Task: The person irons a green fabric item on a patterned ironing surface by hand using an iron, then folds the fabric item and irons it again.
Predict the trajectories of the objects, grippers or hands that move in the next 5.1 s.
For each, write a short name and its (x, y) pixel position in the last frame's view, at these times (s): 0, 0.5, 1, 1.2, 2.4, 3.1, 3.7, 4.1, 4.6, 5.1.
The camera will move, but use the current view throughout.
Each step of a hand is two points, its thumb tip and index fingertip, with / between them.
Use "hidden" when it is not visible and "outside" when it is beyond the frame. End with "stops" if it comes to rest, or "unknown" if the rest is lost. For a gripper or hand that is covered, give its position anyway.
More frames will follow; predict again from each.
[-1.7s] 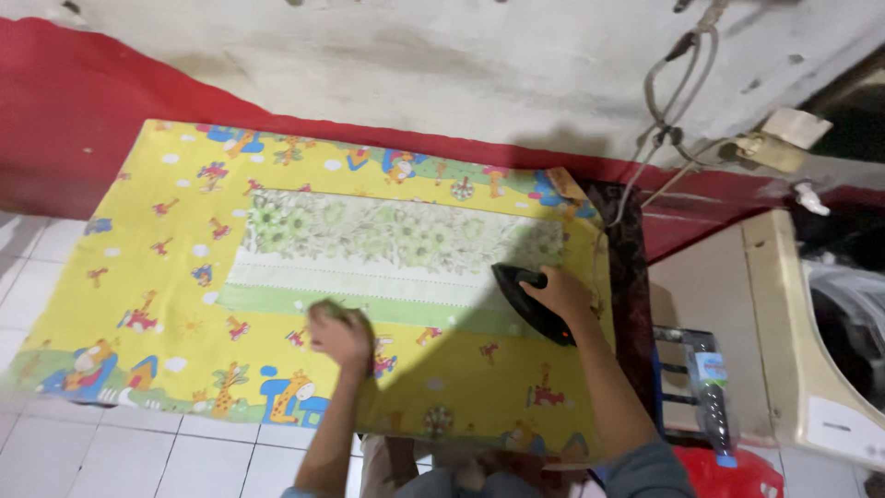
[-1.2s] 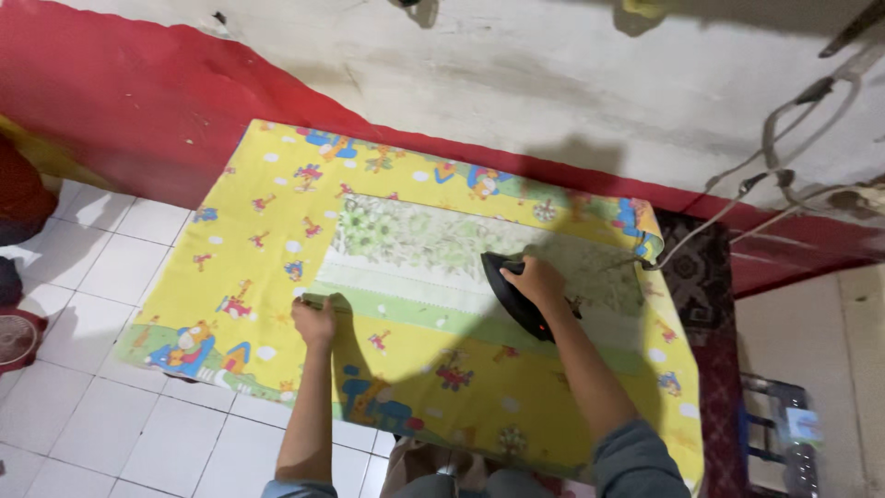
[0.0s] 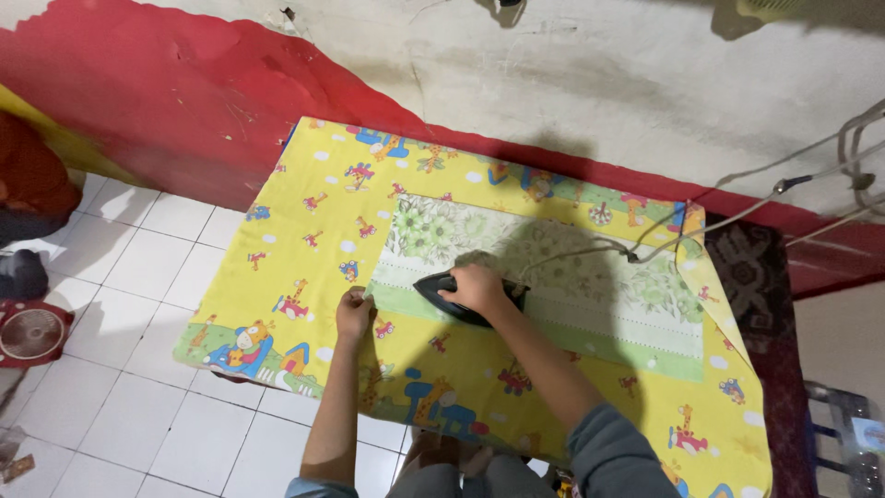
black electric iron: (465, 297) (536, 315) (438, 292) (412, 287) (531, 296) (405, 249) (534, 276) (554, 280) (529, 228) (594, 257)
left hand: (372, 293)/(368, 290) (370, 292)/(367, 292) (339, 303)/(341, 304) (336, 305)/(343, 307) (383, 306)/(376, 291) (383, 307)/(374, 294) (415, 275)/(380, 258) (435, 273)/(378, 256) (430, 282)/(374, 257) (424, 282)/(373, 261)
right hand: (443, 296)/(459, 282) (519, 314)/(544, 308) (414, 289)/(438, 282) (385, 283)/(407, 275) (511, 289)/(532, 280) (377, 244)/(397, 234) (518, 269)/(542, 257) (549, 268)/(564, 250) (522, 203)/(541, 191) (597, 231)/(617, 233)

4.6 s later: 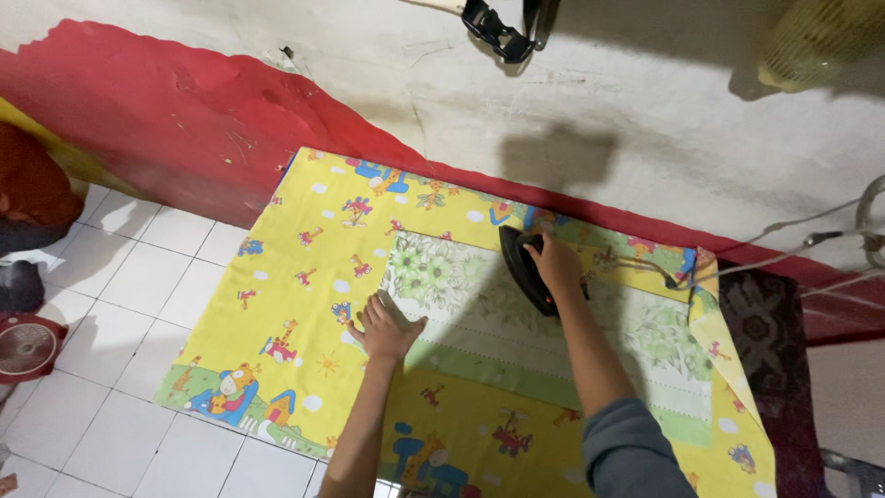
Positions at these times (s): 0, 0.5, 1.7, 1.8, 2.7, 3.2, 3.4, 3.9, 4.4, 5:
black electric iron: (532, 271) (598, 306) (474, 299) (470, 318) (430, 265) (429, 292) (425, 299) (430, 309) (461, 325) (561, 370)
left hand: (427, 324)/(371, 294) (421, 322)/(371, 297) (383, 320)/(371, 318) (381, 318)/(375, 319) (392, 324)/(372, 322) (377, 333)/(371, 336) (374, 335)/(371, 340) (377, 343)/(363, 340) (394, 363)/(376, 361) (467, 370)/(439, 362)
right hand: (526, 245)/(546, 233) (602, 280)/(623, 282) (463, 275)/(483, 274) (456, 294)/(480, 285) (410, 252)/(425, 237) (410, 283)/(432, 270) (404, 284)/(424, 275) (407, 301)/(425, 284) (441, 320)/(457, 302) (546, 362)/(562, 343)

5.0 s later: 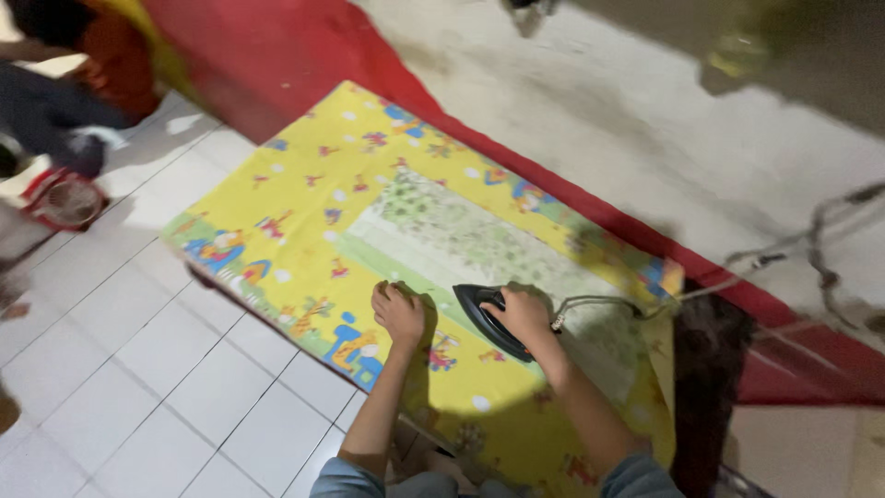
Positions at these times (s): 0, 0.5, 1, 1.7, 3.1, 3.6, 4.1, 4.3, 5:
black electric iron: (495, 320) (605, 396) (707, 389) (722, 407) (709, 418) stops
green floral fabric item: (487, 281) (487, 281) (487, 281) (487, 281) (487, 281) (487, 281) (494, 283) (499, 279) (533, 208)
left hand: (415, 298)/(393, 284) (496, 327)/(477, 300) (505, 332)/(483, 301) (508, 336)/(482, 302) (444, 279)/(445, 259) (428, 219)/(436, 195) (413, 189)/(414, 177) (413, 180)/(412, 176) (396, 134)/(398, 126)
right hand: (482, 306)/(504, 298) (603, 379)/(633, 378) (735, 374)/(744, 389) (723, 431)/(712, 420) (558, 322)/(566, 320) (595, 297)/(616, 278) (614, 303)/(626, 302) (634, 299)/(648, 298) (698, 323)/(706, 324)

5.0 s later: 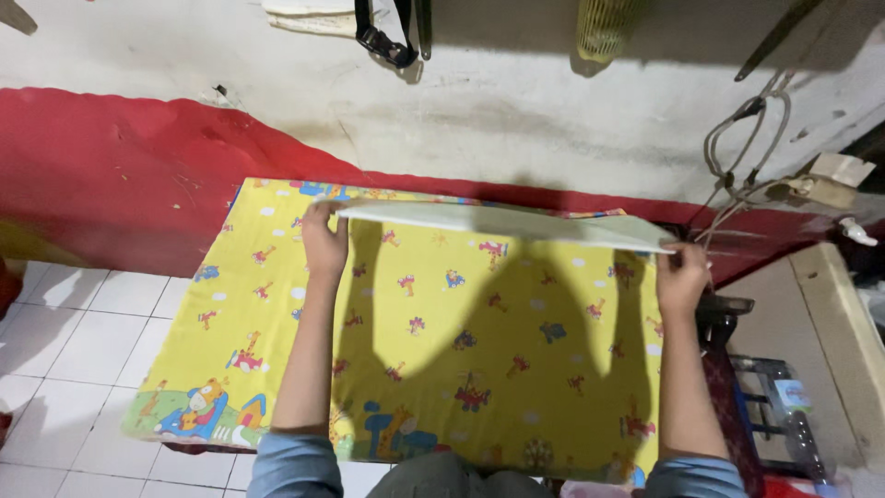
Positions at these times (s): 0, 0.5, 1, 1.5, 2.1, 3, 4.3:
black electric iron: (719, 317) (719, 317) (719, 317) (719, 317) (719, 317) (706, 315) (559, 289)
green floral fabric item: (498, 225) (487, 285) (484, 291) stops
left hand: (341, 218)/(340, 210) (350, 329)/(353, 322) (355, 309)/(351, 311) (351, 328)/(349, 333) (346, 332)/(333, 342) (544, 342)/(535, 315) (475, 367)/(457, 351)
right hand: (663, 252)/(669, 249) (619, 343)/(623, 336) (632, 338)/(633, 335) (638, 352)/(653, 353) (658, 352)/(662, 353) (694, 327)/(699, 325) (564, 299)/(572, 290)

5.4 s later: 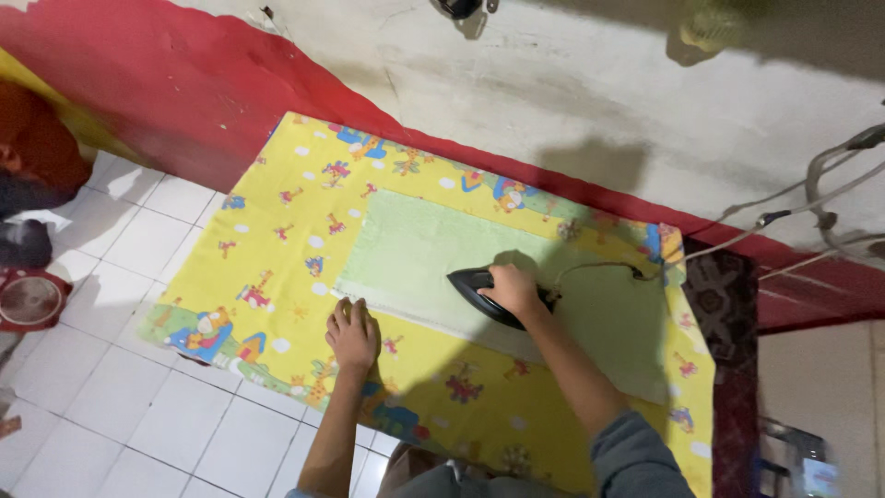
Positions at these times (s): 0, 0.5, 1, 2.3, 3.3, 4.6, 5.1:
black electric iron: (496, 295) (468, 287) (471, 291) (401, 217) (408, 230) (408, 272) (407, 249)
left hand: (370, 320)/(361, 301) (342, 290)/(329, 287) (342, 289)/(335, 293) (345, 291)/(340, 297) (341, 291)/(332, 289) (346, 285)/(334, 286) (351, 292)/(350, 290)
right hand: (480, 294)/(494, 279) (447, 279)/(467, 271) (449, 277)/(474, 275) (377, 190)/(400, 181) (384, 206)/(407, 206) (393, 251)/(414, 250) (388, 229)/(412, 218)

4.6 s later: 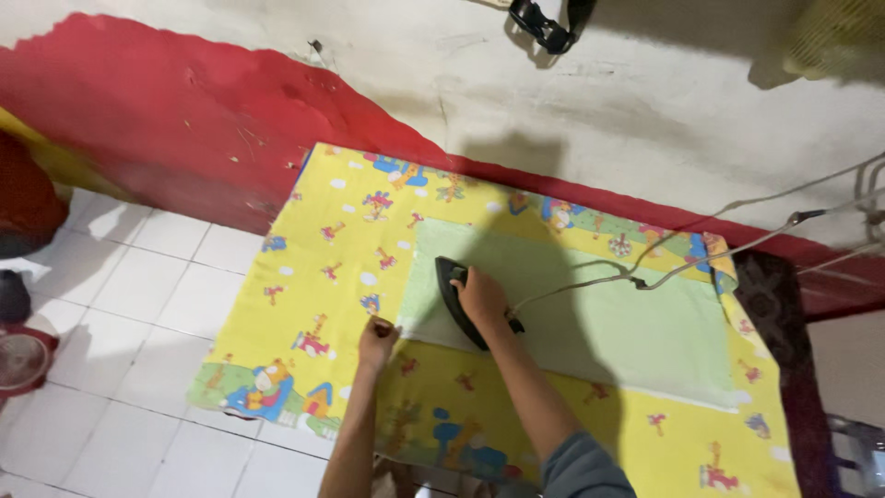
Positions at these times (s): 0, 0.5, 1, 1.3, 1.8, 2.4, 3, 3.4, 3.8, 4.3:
black electric iron: (466, 302) (458, 277) (452, 309) (447, 291) (442, 316) (465, 326) (475, 325) (424, 322) (430, 330) (530, 336)
left hand: (403, 322)/(391, 324) (408, 328)/(404, 325) (405, 327)/(400, 329) (403, 326)/(396, 332) (368, 317)/(373, 317) (357, 321)/(364, 319) (365, 337)/(361, 332) (345, 346)/(354, 345) (351, 342)/(356, 339) (460, 322)/(430, 302)
right hand: (453, 282)/(472, 280) (441, 259)/(464, 245) (435, 300)/(458, 294) (428, 281)/(451, 274) (420, 319)/(436, 301) (447, 328)/(461, 312) (456, 325)/(469, 309) (400, 324)/(415, 311) (408, 334)/(423, 314) (519, 319)/(538, 313)

